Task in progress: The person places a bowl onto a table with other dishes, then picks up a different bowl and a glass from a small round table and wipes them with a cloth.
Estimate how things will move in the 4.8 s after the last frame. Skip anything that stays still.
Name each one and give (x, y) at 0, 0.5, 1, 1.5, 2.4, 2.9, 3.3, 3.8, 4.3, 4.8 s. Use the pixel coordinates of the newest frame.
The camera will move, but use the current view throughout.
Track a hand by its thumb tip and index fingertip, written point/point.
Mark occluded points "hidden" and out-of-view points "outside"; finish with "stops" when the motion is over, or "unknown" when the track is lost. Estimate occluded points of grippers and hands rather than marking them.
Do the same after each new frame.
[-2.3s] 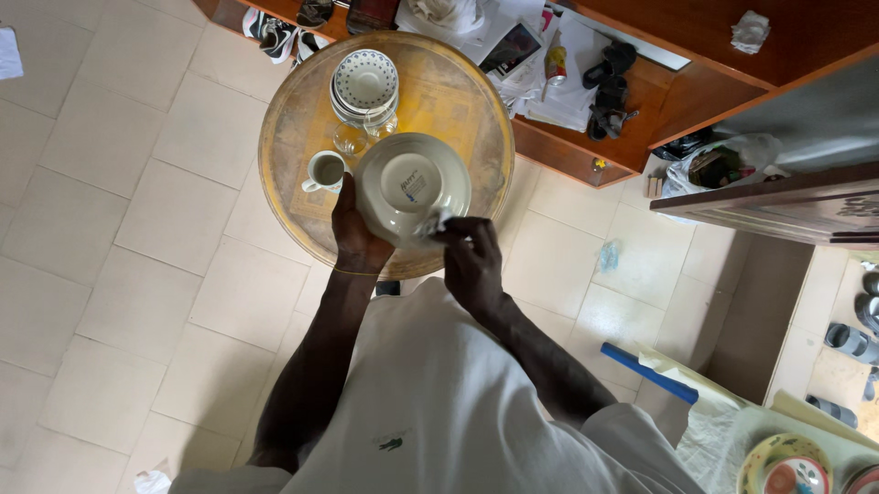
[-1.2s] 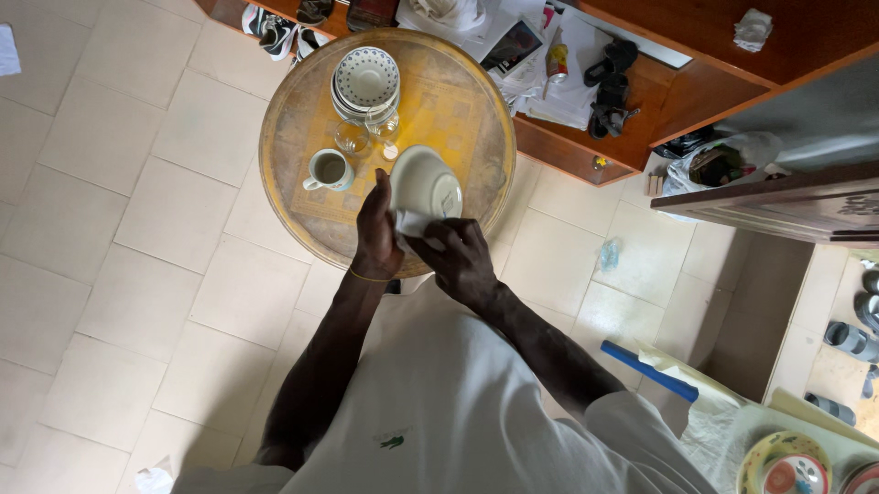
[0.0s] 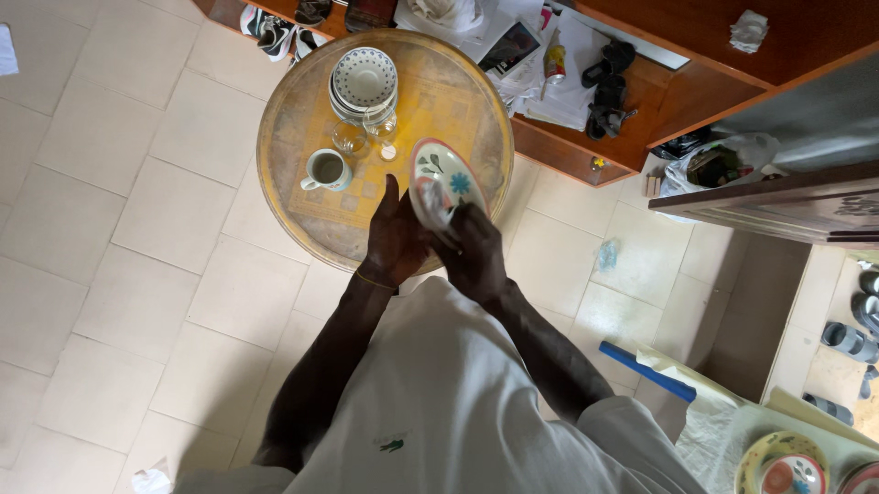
floral bowl with salmon rim: (446, 189) (444, 219) (456, 219) (442, 232) (417, 187) (427, 207) (427, 201) (434, 208) (430, 211) (453, 217)
small white wiping cloth: (435, 203) (499, 161) (402, 225) (449, 192) (420, 228) (448, 167) (411, 230) (433, 192) (445, 211) (428, 199)
left hand: (386, 174)/(439, 174) (402, 187)/(444, 179) (409, 202)/(425, 208) (417, 195)/(446, 183) (389, 180)/(398, 159) (379, 187)/(424, 172) (370, 186)/(425, 183) (389, 189)/(426, 174) (383, 195)/(419, 186) (405, 196)/(440, 187)
right hand: (433, 235)/(448, 216) (498, 188)/(502, 181) (429, 248)/(418, 233) (480, 210)/(461, 191) (428, 244)/(423, 227) (444, 196)/(447, 175) (443, 247)/(424, 239) (458, 215)/(439, 186) (456, 227)/(454, 213) (425, 232)/(435, 212)

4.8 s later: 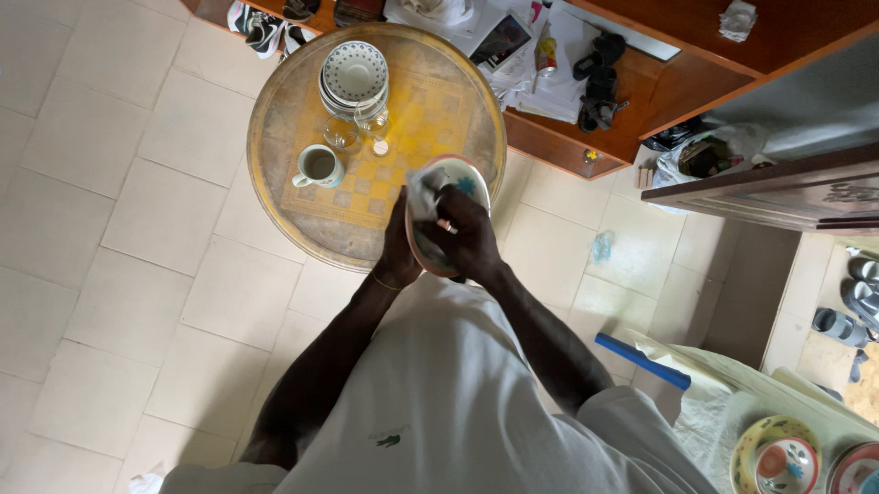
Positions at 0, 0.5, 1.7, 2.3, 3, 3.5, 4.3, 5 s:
floral bowl with salmon rim: (449, 213) (448, 223) (443, 206) (432, 203) (433, 207) (443, 207) (432, 204) (429, 209)
small white wiping cloth: (423, 195) (451, 165) (449, 183) (435, 187) (459, 211) (433, 186) (429, 225) (440, 190)
left hand: (400, 193)/(435, 183) (417, 190)/(451, 182) (404, 179)/(438, 174) (389, 179)/(430, 174) (391, 183)/(426, 177) (400, 185)/(434, 177) (387, 181)/(428, 175) (390, 191)/(415, 175)
right hand: (420, 228)/(431, 207) (481, 203)/(453, 178) (461, 206)/(458, 184) (451, 203)/(454, 179) (461, 223)/(460, 194) (431, 216)/(430, 195) (422, 234)/(421, 217) (439, 202)/(439, 185)

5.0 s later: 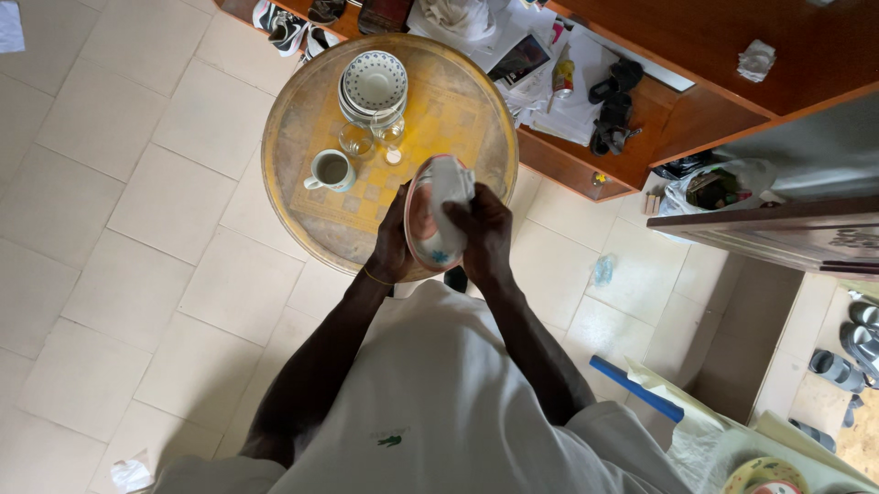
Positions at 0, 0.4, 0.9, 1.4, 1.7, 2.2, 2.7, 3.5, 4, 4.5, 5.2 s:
floral bowl with salmon rim: (438, 214) (443, 213) (440, 228) (433, 230) (405, 219) (346, 207) (318, 234) (331, 246) (381, 244) (460, 264) (565, 326)
small white wiping cloth: (452, 196) (432, 209) (444, 170) (436, 177) (423, 225) (390, 255) (400, 219) (409, 211) stops
left hand: (401, 194)/(427, 179) (406, 192)/(433, 184) (411, 198)/(441, 191) (393, 189)/(429, 174) (369, 193)/(406, 183) (289, 192)/(323, 170) (269, 214)/(313, 196) (307, 214)/(347, 212) (364, 208)/(401, 213) (413, 219)/(443, 226) (530, 269)/(571, 288)
right hand: (450, 208)/(451, 191) (418, 237)/(422, 210) (437, 197)/(445, 172) (468, 202)/(439, 185) (450, 232)/(429, 224) (402, 270)/(394, 255) (405, 216)/(402, 209) (417, 228)/(422, 214) (436, 237)/(425, 227) (507, 279)/(503, 257) (611, 357)/(603, 329)

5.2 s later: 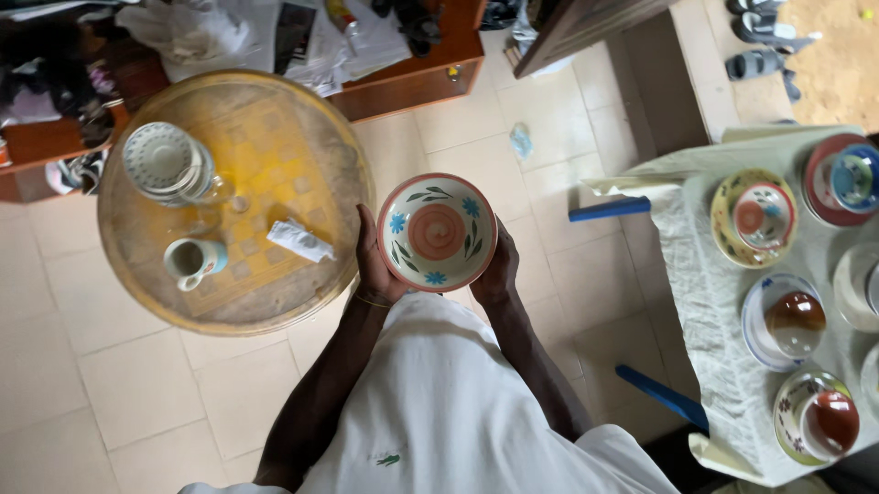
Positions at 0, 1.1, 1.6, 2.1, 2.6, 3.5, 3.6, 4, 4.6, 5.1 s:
floral bowl with salmon rim: (437, 232) (769, 342) outside outside outside outside outside outside outside outside
left hand: (357, 210)/(413, 198) (592, 237)/(615, 267) (701, 309)/(702, 332) (761, 343)/(757, 362) (823, 346)/(817, 371) (847, 350)/(844, 360) (844, 348)/(843, 359) (828, 330)/(819, 334) (813, 323)/(804, 323) (811, 318)/(796, 318)
right hand: (498, 226)/(477, 209) (633, 338)/(625, 312) (712, 410)/(709, 380) (753, 436)/(752, 414) (801, 445)/(793, 426) (870, 443)/(844, 419) (863, 435)/(836, 414) (849, 403)/(826, 390) (824, 387)/(816, 381) (812, 380)/(808, 375)

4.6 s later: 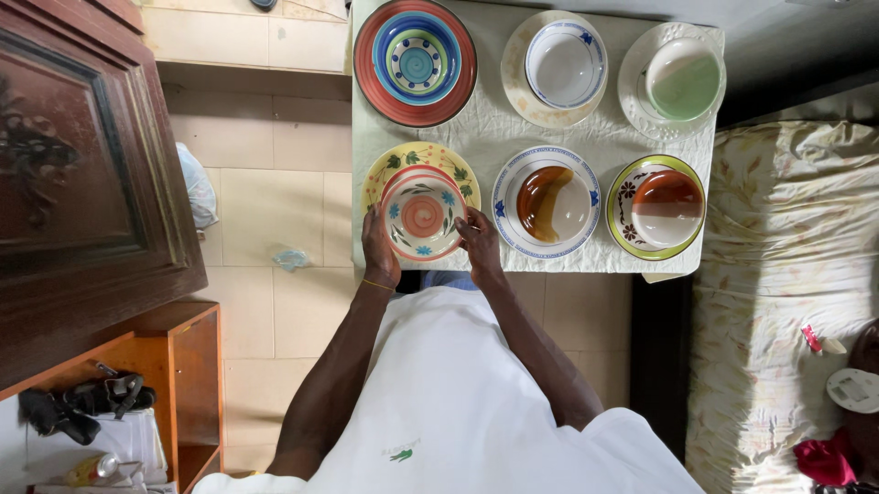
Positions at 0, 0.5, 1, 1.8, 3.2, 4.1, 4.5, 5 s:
floral bowl with salmon rim: (423, 217) (419, 216) (419, 212) (413, 214) (334, 91) stops
left hand: (374, 208)/(383, 199) (368, 206)/(380, 198) (370, 204)/(383, 194) (367, 206)/(370, 199) (402, 240)/(390, 217) (389, 213)/(402, 174) (428, 227)/(414, 170) (462, 256)/(480, 239)
right hand: (458, 220)/(458, 209) (449, 225)/(452, 211) (448, 219)/(453, 202) (438, 227)/(464, 200) (434, 230)/(451, 206) (421, 224)/(415, 176) (437, 227)/(423, 156) (446, 278)/(400, 241)

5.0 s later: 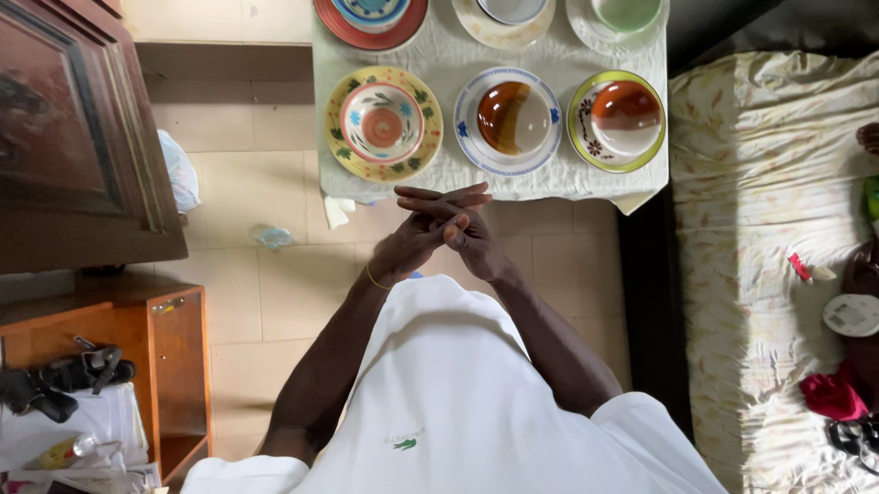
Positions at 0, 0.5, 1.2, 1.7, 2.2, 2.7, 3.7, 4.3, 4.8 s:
left hand: (465, 223)/(481, 209) (453, 243)/(448, 197) (262, 371)/(302, 310) (255, 493)/(267, 467) outside outside outside outside outside
right hand: (452, 234)/(407, 207) (433, 258)/(423, 199) (381, 300)/(314, 290) (295, 433)/(296, 446) outside outside outside outside outside

